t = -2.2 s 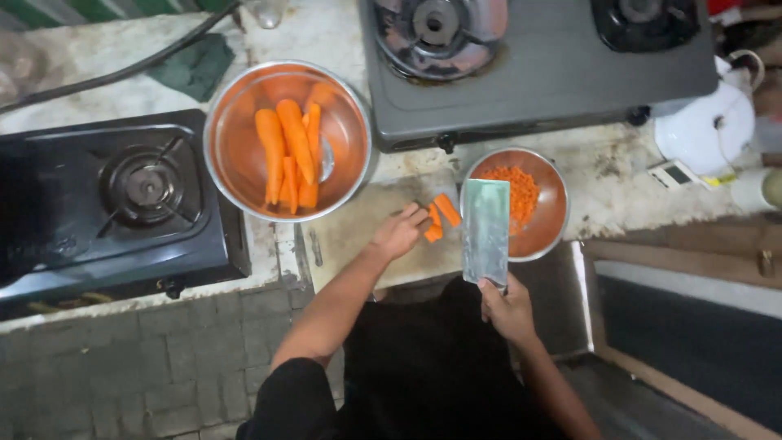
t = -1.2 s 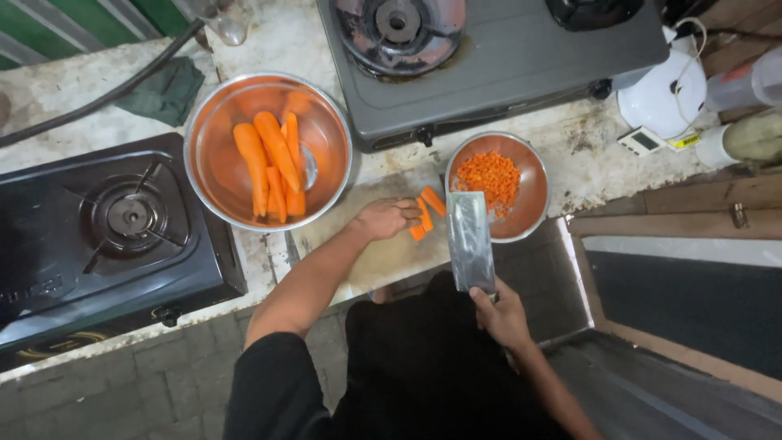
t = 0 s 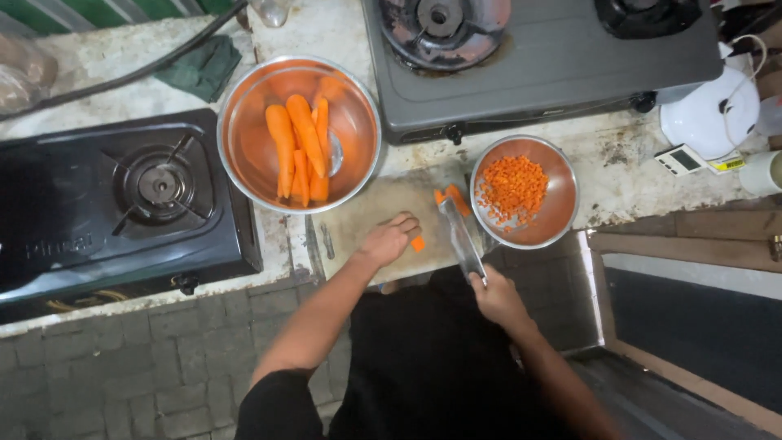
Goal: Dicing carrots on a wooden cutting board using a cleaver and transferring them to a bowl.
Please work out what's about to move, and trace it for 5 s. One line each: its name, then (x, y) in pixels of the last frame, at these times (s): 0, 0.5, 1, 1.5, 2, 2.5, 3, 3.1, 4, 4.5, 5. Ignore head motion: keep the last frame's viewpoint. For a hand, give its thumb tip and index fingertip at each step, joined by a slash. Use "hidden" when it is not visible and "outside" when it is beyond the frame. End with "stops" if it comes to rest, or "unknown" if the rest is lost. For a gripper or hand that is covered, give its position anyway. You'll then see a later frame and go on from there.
steel cleaver: (461, 238) (433, 234) (430, 234) (423, 231) (418, 234) (409, 215) (420, 233) (419, 235) (413, 226) (411, 231) (403, 222)
right hand: (473, 273)/(477, 281) (449, 272)/(460, 281) (450, 274)/(457, 282) (444, 271)/(451, 276) (438, 269)/(445, 278) (432, 250)/(439, 255) (443, 270)/(449, 278) (442, 269)/(448, 277) (438, 262)/(443, 267) (439, 262)/(445, 268) (426, 253)/(434, 255)

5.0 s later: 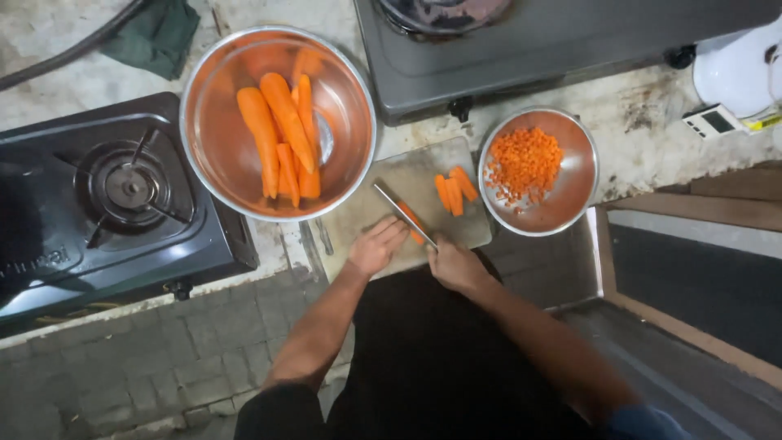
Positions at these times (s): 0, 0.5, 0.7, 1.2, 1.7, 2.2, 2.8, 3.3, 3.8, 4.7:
steel cleaver: (403, 211) (446, 203) (456, 204) (454, 216) (438, 211) (426, 221) (420, 217) (409, 213) (397, 199) (396, 200)
left hand: (401, 235)/(408, 228) (408, 238)/(404, 213) (414, 236)/(415, 205) (414, 236)/(405, 219) (400, 245)/(379, 224) (398, 242)/(386, 228) (405, 240)/(401, 234) (402, 244)/(400, 239) stops
right hand: (430, 246)/(438, 244) (465, 241)/(467, 244) (473, 243)/(475, 253) (467, 258)/(471, 272) (454, 251)/(461, 254) (446, 261)/(456, 265) (444, 259)/(452, 255) (438, 252)/(444, 250) (428, 235)/(434, 231) (428, 234)/(435, 229)

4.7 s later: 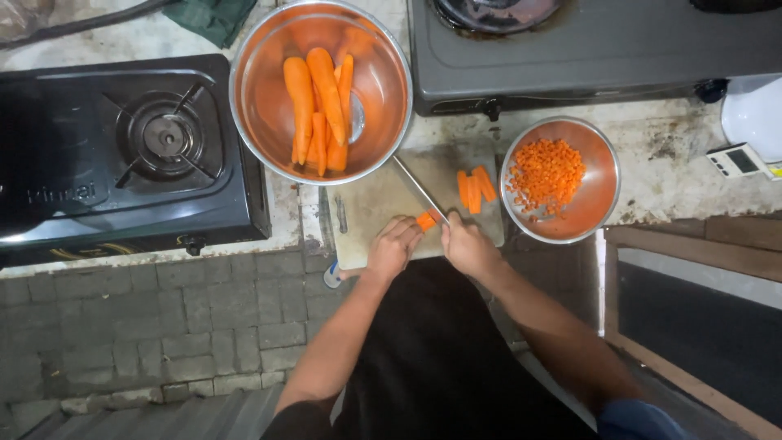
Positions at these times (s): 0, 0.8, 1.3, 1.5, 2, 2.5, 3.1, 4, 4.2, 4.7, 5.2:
steel cleaver: (419, 187) (416, 184) (426, 198) (427, 203) (416, 186) (421, 197) (419, 193) (416, 190) (419, 200) stops
right hand: (445, 224)/(452, 222) (442, 228)/(448, 219) (451, 234)/(457, 236) (449, 240)/(455, 242) (442, 228)/(446, 226) (448, 238)/(453, 239) (447, 232)/(451, 234) (440, 232)/(445, 231) (447, 238)/(450, 241) stops

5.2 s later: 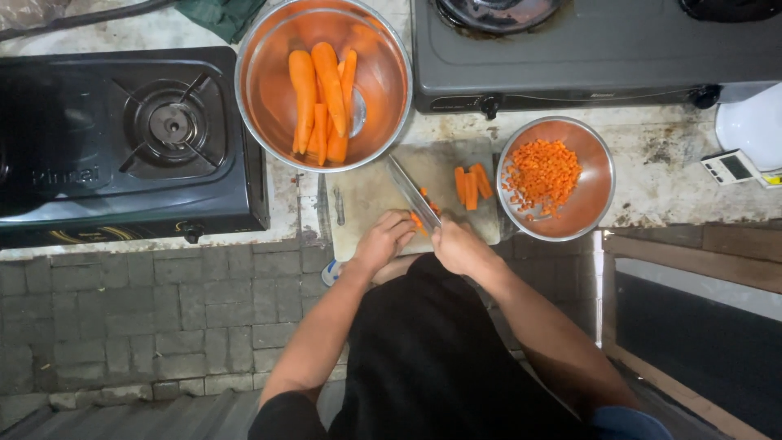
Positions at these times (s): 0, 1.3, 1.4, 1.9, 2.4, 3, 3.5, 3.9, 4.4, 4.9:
right hand: (437, 231)/(442, 232) (433, 238)/(438, 238) (432, 240)/(438, 238) (425, 231)/(431, 229) (432, 239)/(437, 238) (425, 236)/(430, 233) (429, 237)/(434, 238) (425, 244)/(430, 237) (427, 244)/(431, 241) (424, 238)/(428, 233)

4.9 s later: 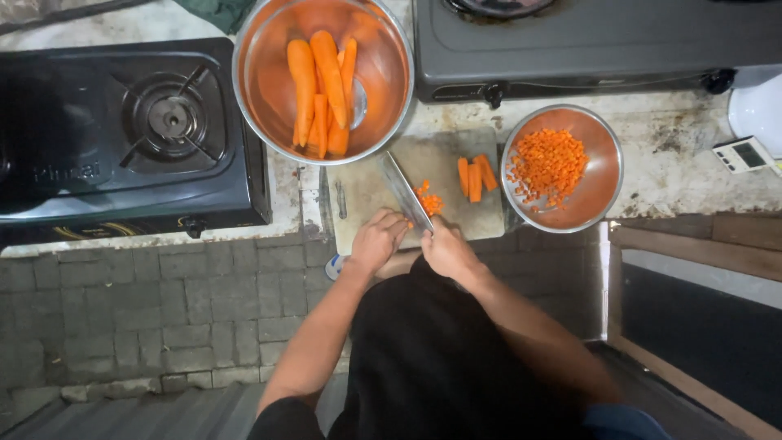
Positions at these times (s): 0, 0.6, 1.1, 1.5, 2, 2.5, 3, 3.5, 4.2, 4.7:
steel cleaver: (407, 192) (423, 185) (409, 215) (424, 224) (492, 228) (457, 211) (432, 202) (483, 188) (629, 258) (641, 241)
carrot slab: (428, 203) (414, 206) (430, 198) (430, 205) (426, 207) (442, 208) (431, 200) (487, 182) hidden hidden
left hand: (408, 225)/(407, 225) (420, 220)/(419, 218) (431, 241)/(434, 215) (444, 241)/(448, 211) (413, 210)/(402, 181) (452, 198)/(426, 171) (441, 189)/(427, 167) (501, 178)/(494, 152) (572, 153)/(577, 144) (634, 188)/(608, 188)
right hand: (428, 232)/(432, 227) (441, 222)/(444, 225) (451, 257)/(453, 241) (463, 267)/(471, 266) (527, 278)/(519, 263) (476, 255)/(468, 242) (446, 250)/(441, 233) (483, 249)/(477, 236) (608, 318)/(597, 315) (609, 301)/(606, 294)

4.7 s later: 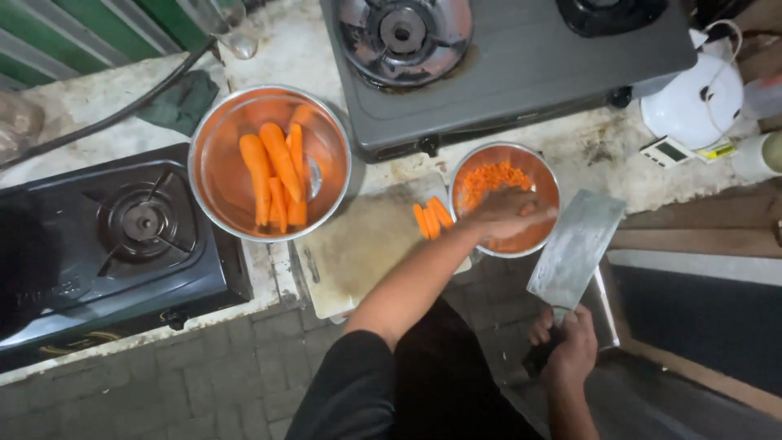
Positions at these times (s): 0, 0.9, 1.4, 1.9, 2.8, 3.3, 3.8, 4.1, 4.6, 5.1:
steel cleaver: (575, 248) (492, 242) (496, 249) (495, 256) (425, 255) (417, 254) (406, 249) (404, 253) (400, 251) (390, 231)
wide carrot slice: (441, 213) (441, 213) (437, 213) (441, 214) (393, 248) stops
left hand: (552, 204)/(538, 205) (410, 220)/(419, 216) (421, 207)/(425, 211) (425, 210)/(435, 209) (388, 245)/(392, 238) (382, 253)/(388, 244) (387, 256)/(395, 243) (387, 256)/(395, 244) (383, 256)/(393, 244) (380, 253)/(394, 243)
right hand: (562, 311)/(559, 304) (498, 303)/(498, 303) (501, 309)/(500, 302) (498, 313)/(496, 311) (450, 297)/(442, 294) (442, 296)/(439, 288) (429, 292)/(428, 282) (428, 295)/(427, 283) (419, 290)/(431, 290) (406, 271)/(421, 266)

